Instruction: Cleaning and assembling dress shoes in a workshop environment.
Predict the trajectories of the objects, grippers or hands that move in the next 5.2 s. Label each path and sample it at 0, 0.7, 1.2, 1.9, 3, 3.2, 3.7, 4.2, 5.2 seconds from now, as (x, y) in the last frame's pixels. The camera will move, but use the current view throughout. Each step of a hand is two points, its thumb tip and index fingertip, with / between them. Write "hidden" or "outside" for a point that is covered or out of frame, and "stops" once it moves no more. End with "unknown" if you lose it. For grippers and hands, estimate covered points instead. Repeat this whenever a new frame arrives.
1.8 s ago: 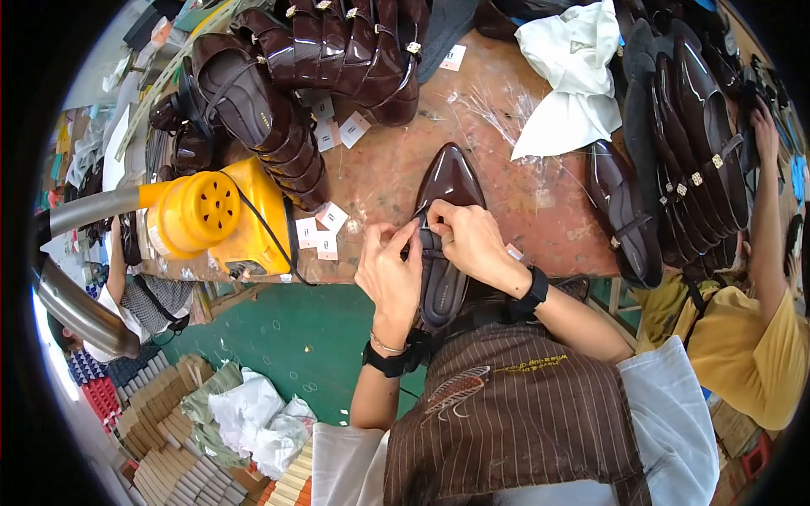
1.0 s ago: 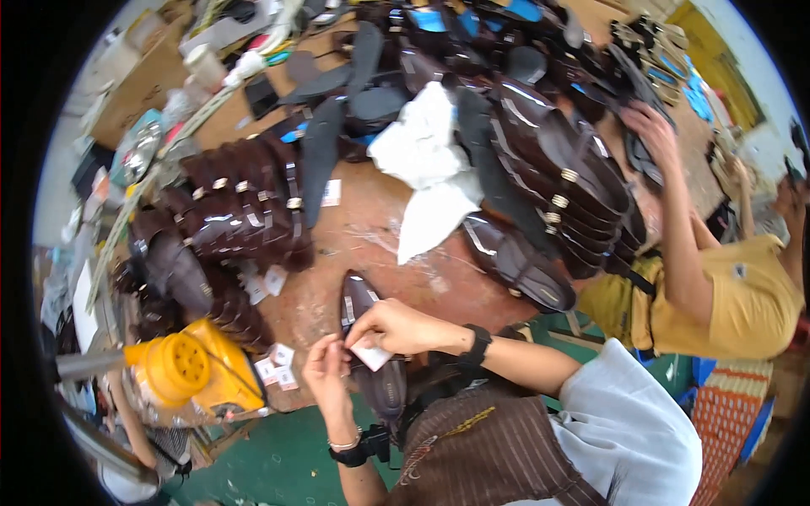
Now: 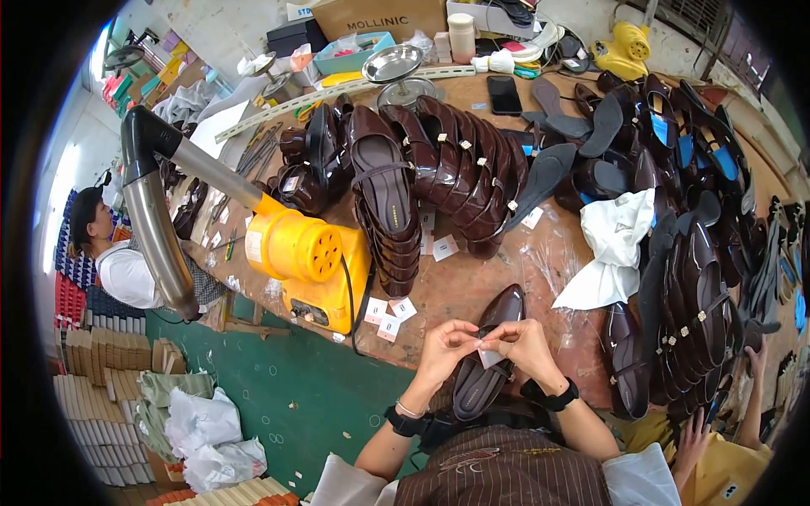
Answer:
glossy brown pointed shoe: (489, 353) (290, 128) (327, 157) stops
glossy brown pointed shoe: (382, 171) (382, 171) (376, 168) (442, 265) (488, 300) stops
white and pink paper tag: (491, 355) (400, 247) (338, 170) stops
white and pink paper tag: (389, 328) (389, 328) (389, 328) (389, 328) (389, 328) (389, 328) (417, 322) (405, 317) (475, 393)
white and pink paper tag: (376, 311) (376, 311) (376, 311) (376, 311) (376, 311) (376, 311) (399, 302) (404, 296) (404, 296)
left hand: (481, 343)/(478, 325) (310, 192)/(309, 194) (391, 219)/(387, 225) (429, 357)/(431, 336) outside outside (424, 338)/(407, 313) (405, 327)/(403, 316) (462, 384)/(458, 388)
right hand: (485, 344)/(485, 338) (541, 312)/(536, 304) (507, 326)/(503, 312) (568, 305)/(569, 299) (601, 258)/(601, 256) (621, 268)/(619, 262) (627, 300)/(626, 295) (593, 318)/(596, 320) (502, 380)/(484, 375)

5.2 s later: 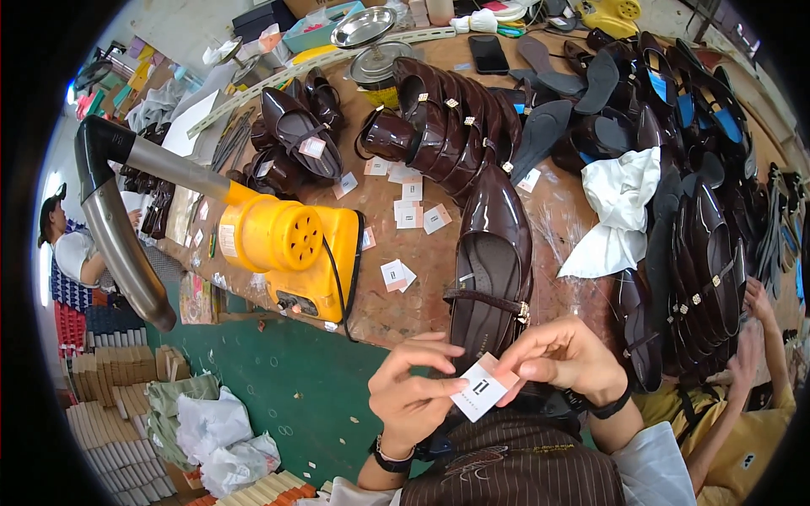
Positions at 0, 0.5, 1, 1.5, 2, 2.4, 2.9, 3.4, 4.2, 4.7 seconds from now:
glossy brown pointed shoe: (490, 272) (490, 272) (490, 272) (499, 278) (501, 280) (500, 278) (504, 277) (504, 277) (504, 277) (311, 134)
white and pink paper tag: (483, 387) (517, 368) hidden hidden hidden hidden (494, 311) (478, 306) (435, 274) (291, 122)
left hand: (467, 375)/(463, 381) (489, 380)/(504, 381) (465, 299)/(466, 271) (461, 297)/(467, 258) (467, 283)/(464, 257) (456, 270)/(449, 275) (451, 258)/(455, 260) (454, 289)/(452, 260) (446, 282)/(426, 249) (274, 169)/(266, 159)
right hand: (514, 370)/(492, 366) (517, 353)/(521, 345) (524, 268)/(527, 266) (498, 293)/(502, 289) (497, 282)/(503, 282) (514, 283)/(511, 280) (504, 299)/(491, 283) (485, 285)/(484, 271) (529, 263)/(529, 254) (534, 253)/(537, 254)

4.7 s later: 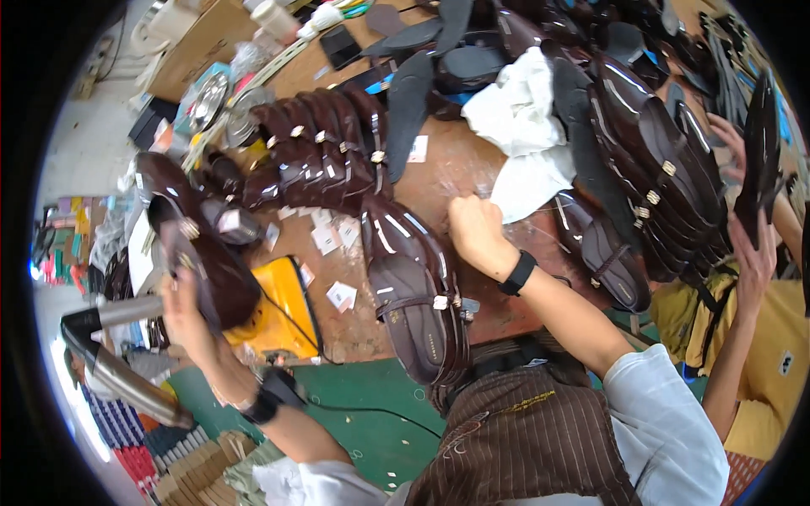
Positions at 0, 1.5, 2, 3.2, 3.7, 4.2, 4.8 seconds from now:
white and pink paper tag: (187, 229) (196, 245) stops
white and pink paper tag: (340, 296) (363, 335) (426, 381) hidden hidden hidden (437, 320)
left hand: (192, 277)/(187, 268) (377, 346)/(354, 335) (402, 372)/(401, 373) (394, 297)/(387, 265) (394, 298)/(387, 265) (387, 284)/(383, 268) (375, 285)/(378, 283)
right hand: (456, 218)/(461, 217) (395, 340)/(401, 333) (445, 364)/(426, 355) (410, 295)/(419, 291) (408, 295)/(417, 292) (409, 282)/(417, 280) (433, 309)/(424, 301)

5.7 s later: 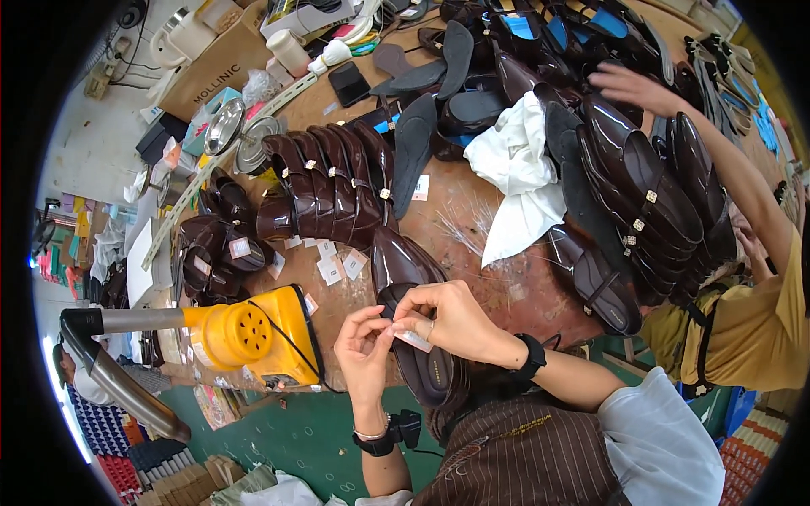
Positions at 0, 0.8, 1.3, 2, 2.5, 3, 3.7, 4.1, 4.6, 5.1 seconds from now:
glossy brown pointed shoe: (413, 316) (419, 316) (165, 252) (203, 258) stops
white and pink paper tag: (413, 338) (409, 300) (147, 251) (196, 283) (196, 283) (196, 283) (196, 283) (196, 283) (196, 283) hidden
white and pink paper tag: (383, 326) (383, 326) (383, 326) (398, 321) (399, 319) (357, 311) (392, 340) (396, 342) (406, 353) hidden
left hand: (393, 327)/(378, 308) (404, 340)/(382, 329) (173, 309)/(171, 305) (399, 326)/(385, 320) (383, 322)/(378, 321) (350, 323)/(347, 322) (395, 359)/(381, 348) (395, 358)/(384, 351) (417, 371)/(421, 359) (422, 349)/(417, 342)
right hand: (401, 321)/(404, 317) (438, 217)/(437, 212) (439, 199)/(437, 197) (489, 169)/(488, 166) (486, 231)/(493, 226) (478, 278)/(484, 275) (410, 349)/(412, 339) (414, 347)/(419, 337) (432, 358)/(418, 354) (439, 307)/(427, 299)

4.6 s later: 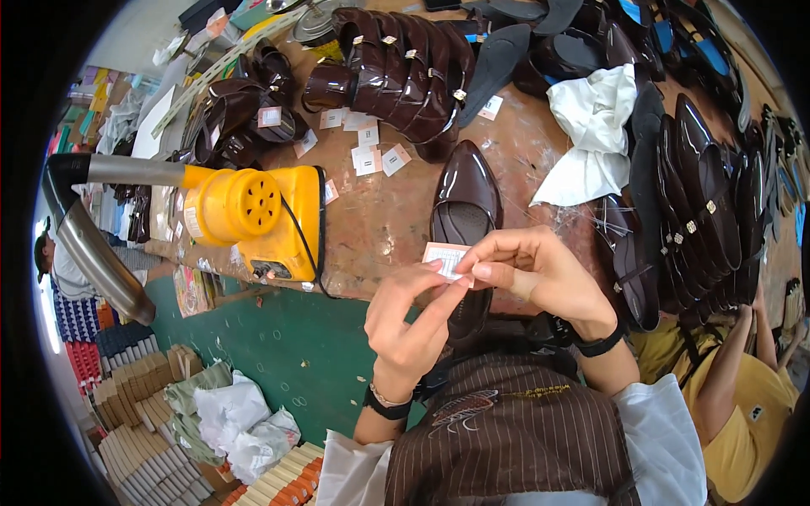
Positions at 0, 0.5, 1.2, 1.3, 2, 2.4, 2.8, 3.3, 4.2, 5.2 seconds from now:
glossy brown pointed shoe: (464, 234) (463, 240) (463, 240) (463, 239) (466, 239) (466, 239) (466, 239) (466, 239) (196, 114) (231, 110)
white and pink paper tag: (448, 263) hidden hidden hidden (459, 279) (461, 281) (461, 278) (462, 288) hidden hidden
white and pink paper tag: (367, 159) (367, 159) (367, 159) (367, 159) (367, 159) (367, 159) (367, 159) (367, 159) (367, 159) (421, 256)
left hand: (448, 290)/(464, 274) (447, 270)/(444, 260) (434, 271)/(428, 267) (428, 270)/(423, 267) (436, 271)/(436, 243) (436, 275)/(424, 238) (433, 279)/(419, 248) (430, 276)/(414, 253) (187, 150)/(181, 152) (420, 258)/(418, 247)
right hand: (475, 277)/(459, 269) (491, 225)/(481, 212) (459, 257)/(453, 252) (464, 253)/(459, 250) (453, 262)/(452, 254) (445, 279)/(452, 266) (451, 275)/(453, 266) (446, 281)/(447, 269) (544, 223)/(547, 221) (486, 258)/(495, 255)

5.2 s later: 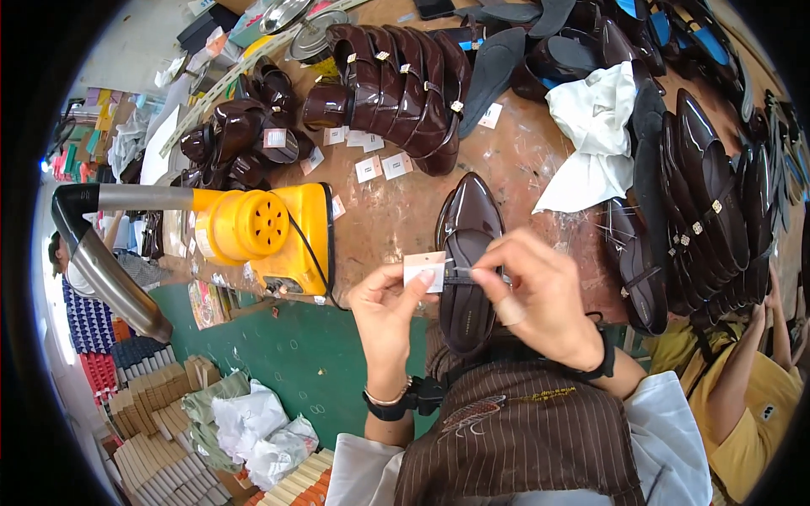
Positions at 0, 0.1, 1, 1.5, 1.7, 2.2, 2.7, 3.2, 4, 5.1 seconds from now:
white and pink paper tag: (424, 272) (430, 282) (470, 298) (525, 265) hidden hidden hidden hidden hidden hidden
left hand: (424, 273)/(422, 262) (433, 282)/(429, 270) (466, 311)/(465, 307) (439, 273)/(445, 245) stops
right hand: (486, 273)/(495, 269) (466, 286)/(473, 282) (490, 288)/(483, 287) (465, 265)/(468, 269) (465, 272)/(467, 274) stops

